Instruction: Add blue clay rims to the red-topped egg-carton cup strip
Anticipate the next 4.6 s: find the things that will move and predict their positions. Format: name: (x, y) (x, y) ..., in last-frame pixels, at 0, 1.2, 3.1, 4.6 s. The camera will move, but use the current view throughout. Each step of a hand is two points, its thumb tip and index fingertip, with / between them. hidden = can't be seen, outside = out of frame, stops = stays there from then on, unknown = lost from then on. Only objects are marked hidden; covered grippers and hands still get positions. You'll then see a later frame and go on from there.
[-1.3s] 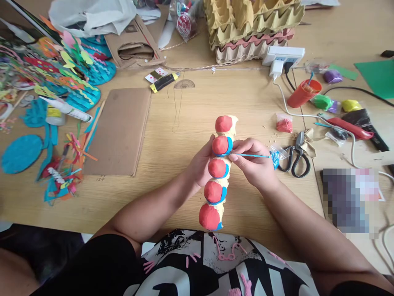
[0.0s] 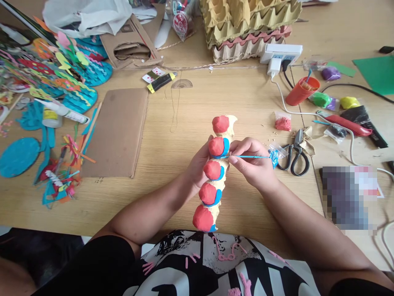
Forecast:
red-topped egg-carton cup strip: (214, 170) (216, 170) (218, 174) (226, 174)
thin blue sculpting tool: (246, 156) (249, 153) (250, 147) (255, 142)
left hand: (215, 133)/(221, 149) (217, 133)/(222, 148) (218, 135)/(225, 147) (221, 139)/(226, 151)
right hand: (229, 158)/(237, 158) (230, 153)/(238, 154) (235, 148)/(241, 151) (242, 142)/(245, 146)

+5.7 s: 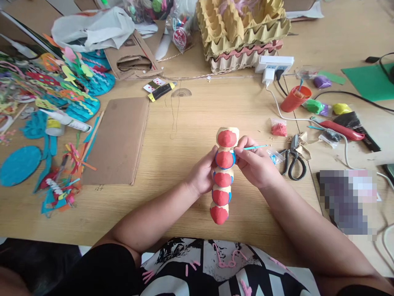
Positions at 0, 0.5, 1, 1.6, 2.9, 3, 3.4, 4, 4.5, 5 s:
red-topped egg-carton cup strip: (223, 178) (222, 177) (221, 176) (221, 176) (221, 171) (221, 171) (222, 168) (226, 173) (226, 172) (230, 171)
left hand: (217, 144)/(228, 154) (214, 141)/(229, 150) (215, 140)/(230, 148) (214, 141)/(228, 148) (209, 137)/(224, 147) unknown
right hand: (235, 148)/(242, 151) (237, 150)/(241, 153) (236, 149)/(241, 152) (235, 149)/(241, 152) (240, 142)/(243, 146) (239, 140)/(239, 143) (233, 148)/(227, 153) (235, 144)/(229, 151) (234, 143)/(227, 149) (237, 141)/(227, 148)

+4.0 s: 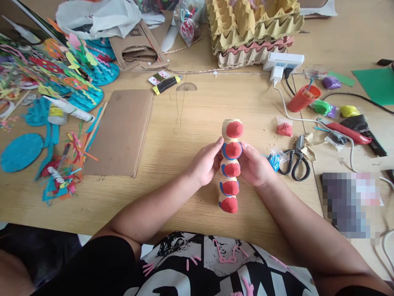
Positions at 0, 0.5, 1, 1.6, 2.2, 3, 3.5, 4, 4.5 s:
red-topped egg-carton cup strip: (230, 169) (230, 168) (234, 168) (233, 166) (237, 166) (239, 167) (238, 168) (232, 171) (233, 169)
left hand: (222, 134)/(228, 148) (225, 137)/(229, 148) (228, 142)/(229, 150) (223, 138)/(229, 150) (230, 147)/(233, 151) (231, 150)/(229, 155) (228, 145)/(227, 157) (225, 138)/(230, 153) (218, 138)/(233, 153)
right hand: (241, 141)/(234, 148) (240, 140)/(232, 145) (243, 138)/(232, 145) (240, 154)/(237, 148) (243, 152)/(241, 148) (243, 152)/(241, 150) (242, 154)/(242, 150) stops

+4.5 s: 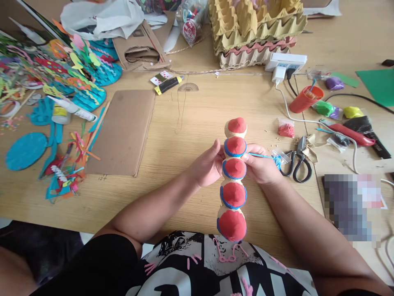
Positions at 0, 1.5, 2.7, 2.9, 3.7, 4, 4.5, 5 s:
red-topped egg-carton cup strip: (234, 169) (245, 169) (230, 166) (230, 168) (226, 162) stops
left hand: (219, 139)/(234, 154) (230, 151)/(232, 157) (225, 140)/(230, 150) (226, 141)/(232, 150) (221, 134)/(225, 146) stops
right hand: (241, 156)/(240, 151) (246, 152)/(244, 150) (234, 157)/(239, 156) (233, 157)/(238, 156) (243, 153)/(247, 151) (240, 158)/(243, 156) (237, 155)/(242, 157) (233, 158)/(240, 159)

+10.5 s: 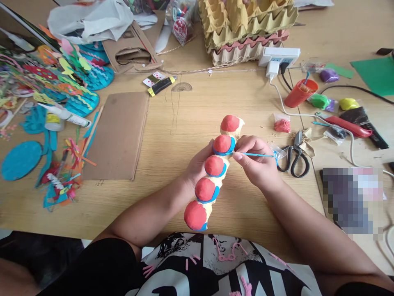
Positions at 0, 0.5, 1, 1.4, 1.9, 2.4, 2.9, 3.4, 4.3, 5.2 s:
red-topped egg-carton cup strip: (215, 167) (216, 168) (215, 169) (216, 168) (218, 169) (217, 170) (217, 170) (217, 170) (218, 173) (224, 164)
thin blue sculpting tool: (253, 155) (253, 153) (252, 152) (253, 151) (253, 149) (255, 149) (256, 150) stops
right hand: (233, 154)/(241, 158) (233, 153)/(241, 156) (236, 151)/(241, 154) (236, 149)/(242, 154) (239, 148)/(244, 153) (241, 145)/(246, 153) (241, 146)/(245, 154) (238, 149)/(244, 155) (243, 145)/(247, 153) (245, 136)/(235, 142)

